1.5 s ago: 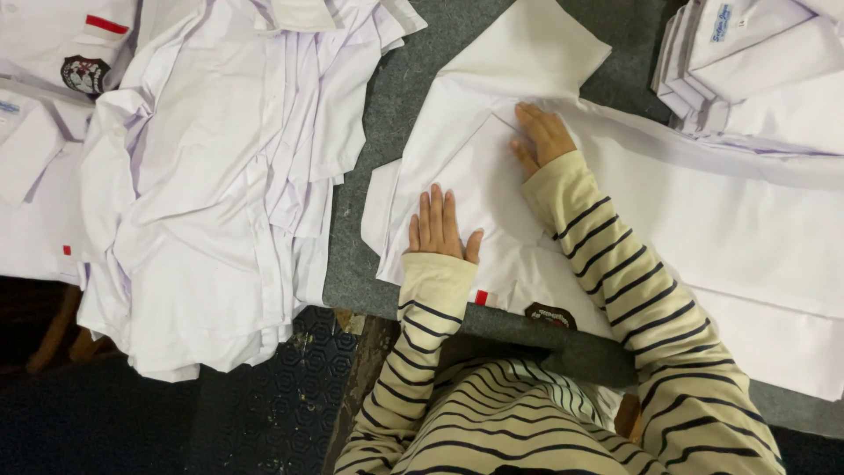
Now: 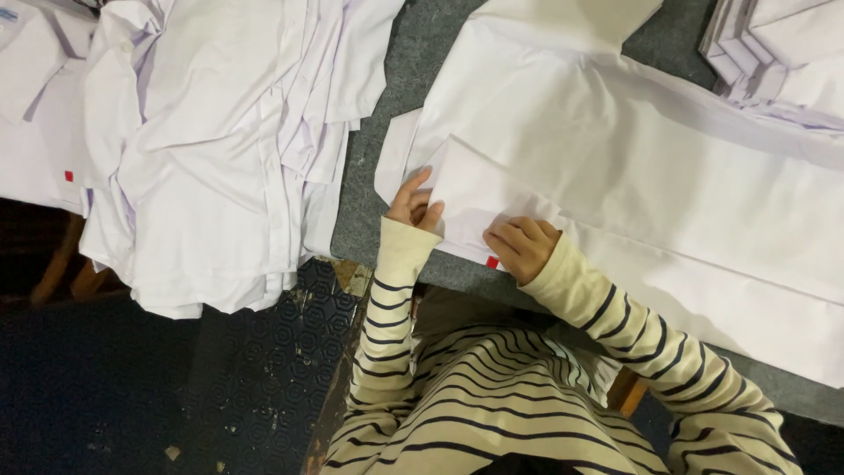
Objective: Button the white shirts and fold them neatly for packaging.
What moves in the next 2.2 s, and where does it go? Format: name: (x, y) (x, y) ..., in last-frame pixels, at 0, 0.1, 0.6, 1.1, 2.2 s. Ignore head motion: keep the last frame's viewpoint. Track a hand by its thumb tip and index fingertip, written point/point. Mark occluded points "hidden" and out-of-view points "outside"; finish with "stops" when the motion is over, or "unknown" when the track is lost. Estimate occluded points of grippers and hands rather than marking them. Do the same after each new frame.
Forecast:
left hand: (442, 204)/(427, 173) (445, 205)/(433, 177) (424, 207)/(413, 178) (426, 212)/(424, 202) (494, 182)/(474, 142)
right hand: (492, 238)/(488, 239) (496, 241)/(491, 241) (520, 258)/(523, 239) (521, 258)/(524, 263) (486, 225)/(508, 183)

